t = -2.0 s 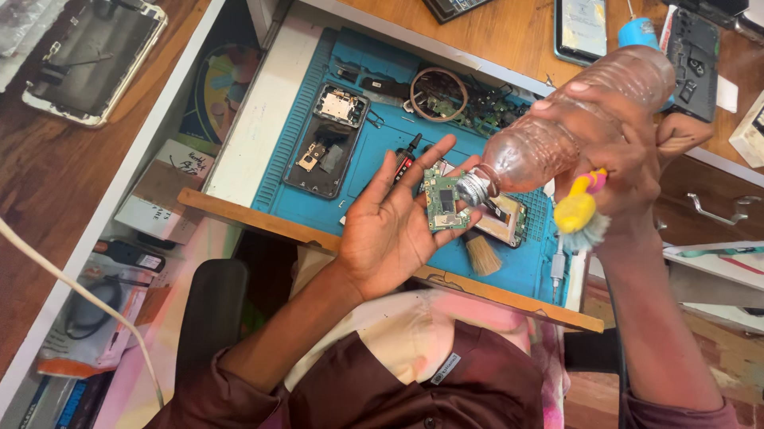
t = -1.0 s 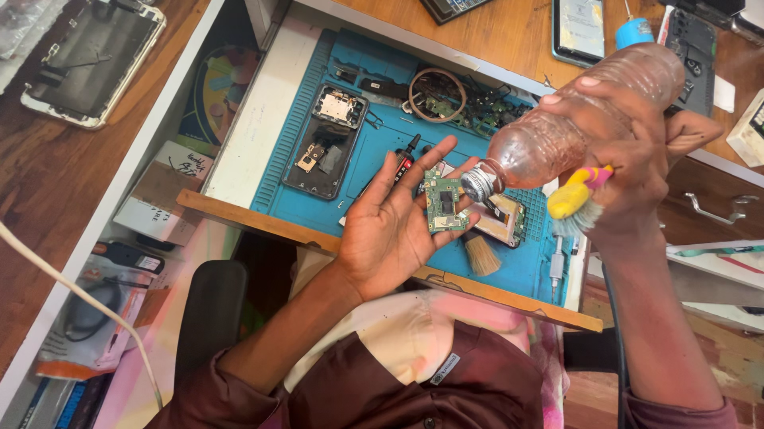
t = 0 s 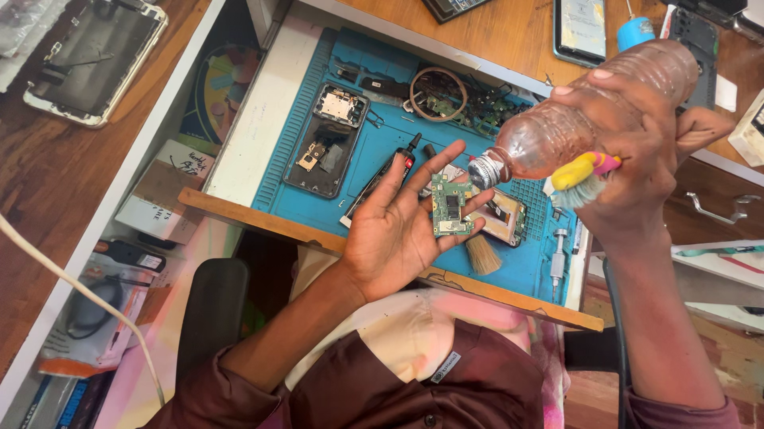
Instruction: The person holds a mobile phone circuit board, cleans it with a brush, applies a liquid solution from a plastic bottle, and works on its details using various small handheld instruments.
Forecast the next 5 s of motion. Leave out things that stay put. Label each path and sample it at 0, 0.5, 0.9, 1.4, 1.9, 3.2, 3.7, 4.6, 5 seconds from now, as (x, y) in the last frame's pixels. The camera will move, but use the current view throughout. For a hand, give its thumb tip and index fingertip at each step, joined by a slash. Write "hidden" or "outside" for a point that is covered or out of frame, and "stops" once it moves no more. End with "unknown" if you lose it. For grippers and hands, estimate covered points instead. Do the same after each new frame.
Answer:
green phone circuit board: (450, 206) (450, 206) (451, 206) (451, 206) (450, 205) (442, 193) (437, 190) (439, 198) (437, 196)
clear pinkish plastic bottle: (587, 114) (584, 116) (585, 117) (586, 116) (586, 114) outside (573, 30) stops
yellow and pink toothbrush: (587, 168) (582, 163) (581, 163) (588, 159) (583, 157) outside outside (518, 215) (476, 232)
left hand: (396, 152)/(463, 145) (396, 153)/(464, 145) (397, 153)/(462, 146) (397, 153)/(464, 146) (397, 151)/(464, 144) (391, 143)/(452, 133) (387, 141)/(446, 130) (397, 153)/(445, 147) (397, 151)/(434, 166)
right hand: (538, 139)/(599, 141) (542, 139)/(598, 139) (534, 141)/(598, 137) (535, 141)/(598, 137) (535, 139)/(591, 135) (606, 14)/outside (651, 30)/(709, 4) (553, 235)/(532, 208) (511, 255)/(494, 229)

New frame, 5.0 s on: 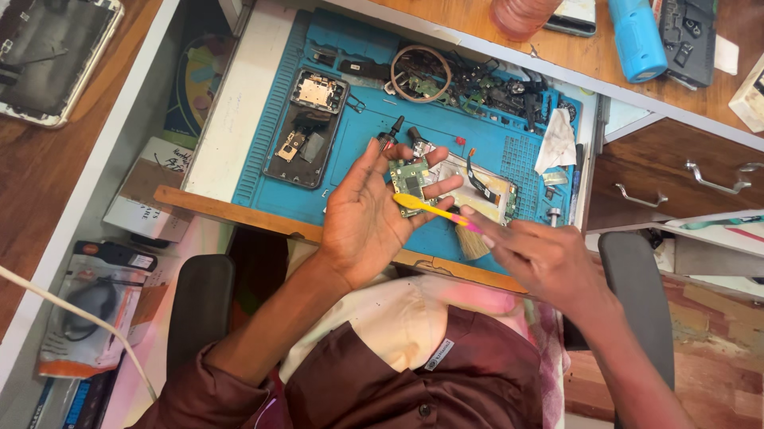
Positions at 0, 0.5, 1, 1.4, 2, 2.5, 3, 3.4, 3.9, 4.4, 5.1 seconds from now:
green phone circuit board: (412, 186) (422, 201) (425, 208) (414, 203) (402, 215) (389, 216) (379, 217) (370, 212) (369, 207) (381, 210) (365, 211)
yellow and pink toothbrush: (460, 220) (473, 214) (481, 202) (463, 223) (445, 232) (437, 233) (417, 253) (426, 231) (417, 249) (441, 200) (405, 223)
left hand: (367, 142)/(406, 154) (374, 145)/(431, 162) (380, 146)/(449, 169) (388, 158)/(431, 154) (383, 160)/(433, 159) (372, 159)/(423, 178) (362, 160)/(418, 180) (356, 153)/(408, 164) (352, 151)/(407, 173) (363, 159)/(415, 178) (339, 155)/(401, 155)
right hand: (497, 242)/(478, 217) (501, 238)/(485, 222) (505, 234)/(511, 240) (499, 250)/(485, 225) (472, 262)/(455, 224) (468, 262)/(445, 224) (431, 299)/(429, 238) (454, 267)/(436, 226) (432, 287)/(418, 236) (426, 289)/(444, 209) (425, 285)/(428, 216)

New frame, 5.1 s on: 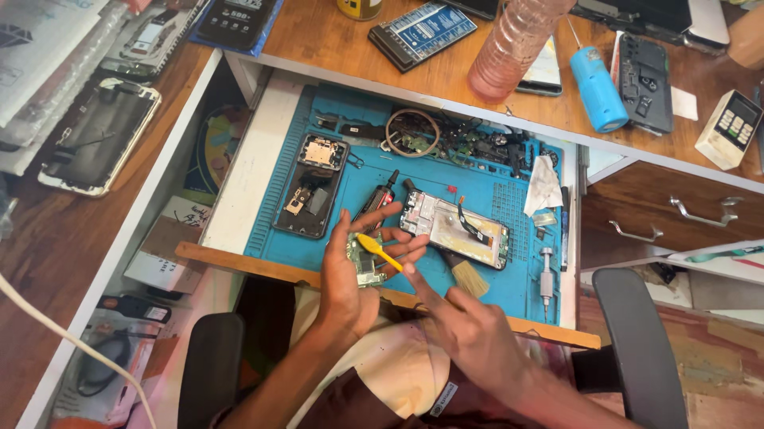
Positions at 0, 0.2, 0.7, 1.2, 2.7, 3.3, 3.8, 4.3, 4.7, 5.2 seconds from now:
green phone circuit board: (365, 259) (363, 252) (368, 256) (369, 261) (376, 258) (380, 271) (369, 262) (373, 260) (368, 263) (386, 267)
yellow and pink toothbrush: (402, 268) (414, 259) (413, 259) (402, 280) (420, 285) (426, 287) (447, 278) (423, 276) (408, 286) (409, 268)
left hand: (339, 211)/(396, 207) (338, 208)/(388, 197) (333, 206)/(405, 216) (331, 199)/(412, 232) (363, 211)/(386, 234) (379, 217)/(406, 241) (362, 213)/(402, 225) (357, 199)/(426, 221) (347, 201)/(422, 225) (343, 201)/(437, 229)
right hand: (425, 326)/(421, 261) (430, 316)/(421, 261) (429, 304)/(421, 254) (423, 325)/(420, 268) (460, 309)/(426, 277) (477, 302)/(436, 281) (479, 287)/(446, 266) (445, 308)/(426, 274) (438, 313)/(420, 276) (441, 308)/(417, 266)

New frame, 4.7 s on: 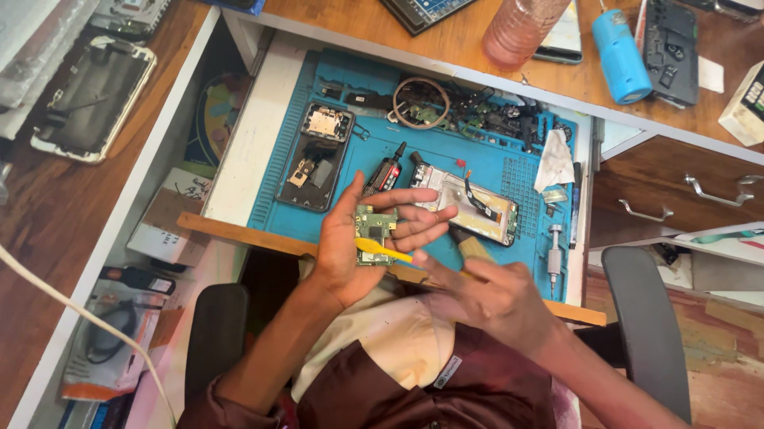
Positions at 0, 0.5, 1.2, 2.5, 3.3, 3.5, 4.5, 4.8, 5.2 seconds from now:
green phone circuit board: (374, 235) (392, 239) (366, 227) (368, 236) (362, 227) (368, 236) (372, 235) (376, 236) (379, 238)
yellow and pink toothbrush: (414, 260) (416, 241) (419, 254) (405, 256) (424, 263) (440, 246) (437, 260) (444, 245) (430, 236)
left hand: (353, 169)/(431, 197) (350, 169)/(447, 201) (327, 169)/(406, 184) (343, 182)/(397, 202) (358, 181)/(361, 218) (362, 184)/(359, 223) (369, 180)/(388, 219) (362, 175)/(410, 202) (353, 169)/(432, 183)
right hand: (444, 288)/(428, 249) (447, 282)/(426, 239) (442, 292)/(428, 246) (421, 306)/(413, 246) (440, 296)/(419, 250) (466, 270)/(435, 240) (476, 278)/(443, 250) (472, 267)/(445, 236) (446, 283)/(440, 236)

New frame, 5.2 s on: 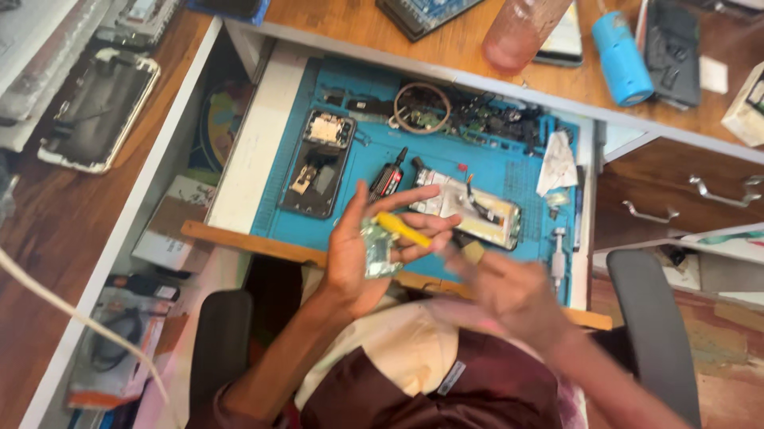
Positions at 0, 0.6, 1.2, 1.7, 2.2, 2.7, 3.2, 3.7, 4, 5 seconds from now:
green phone circuit board: (381, 248) (391, 253) (373, 246) (357, 241) (371, 244) (358, 230) (334, 228) (425, 256) (442, 246) (395, 243)
yellow and pink toothbrush: (432, 244) (424, 248) (422, 244) (408, 264) (426, 244) (394, 282) (428, 255) (511, 238) (546, 223) (491, 246)
left hand: (355, 180)/(433, 192) (345, 189)/(447, 215) (320, 191)/(416, 210) (317, 178)/(396, 182) (342, 175)/(421, 177) (319, 166)/(401, 169) (279, 180)/(349, 187) (388, 256)/(432, 237) (389, 240)/(446, 202) (349, 188)/(396, 224)
right hand: (450, 291)/(442, 245) (439, 289)/(433, 254) (445, 284)/(435, 245) (432, 303)/(423, 257) (434, 292)/(434, 244) (426, 304)/(406, 274) (438, 280)/(435, 249) (465, 274)/(486, 268) (476, 268)/(515, 250) (494, 257)/(488, 255)

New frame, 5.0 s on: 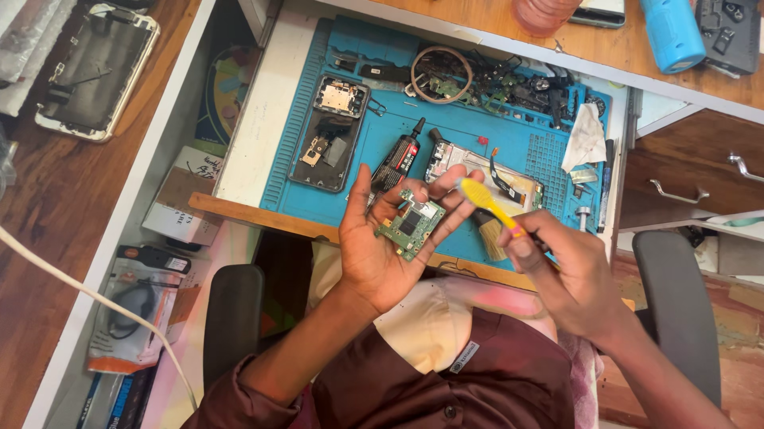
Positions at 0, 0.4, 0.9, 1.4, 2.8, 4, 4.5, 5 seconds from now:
green phone circuit board: (411, 223) (406, 220) (403, 221) (391, 222) (397, 213) (405, 219) (395, 222) (396, 228)
yellow and pink toothbrush: (513, 229) (493, 232) (468, 239) (458, 246) (475, 232) (426, 261) (455, 233) (442, 249)
left hand: (362, 163)/(412, 203) (359, 161)/(412, 202) (360, 164)/(415, 204) (369, 163)/(412, 204) (366, 160)/(415, 176) (373, 165)/(423, 202) (365, 166)/(407, 200) (369, 169)/(412, 211)
right hand: (516, 241)/(508, 238) (501, 239)/(491, 233) (474, 260)/(476, 239) (461, 260)/(469, 237) (479, 241)/(483, 233) (436, 274)/(439, 258) (458, 250)/(468, 232) (447, 261)/(453, 246)

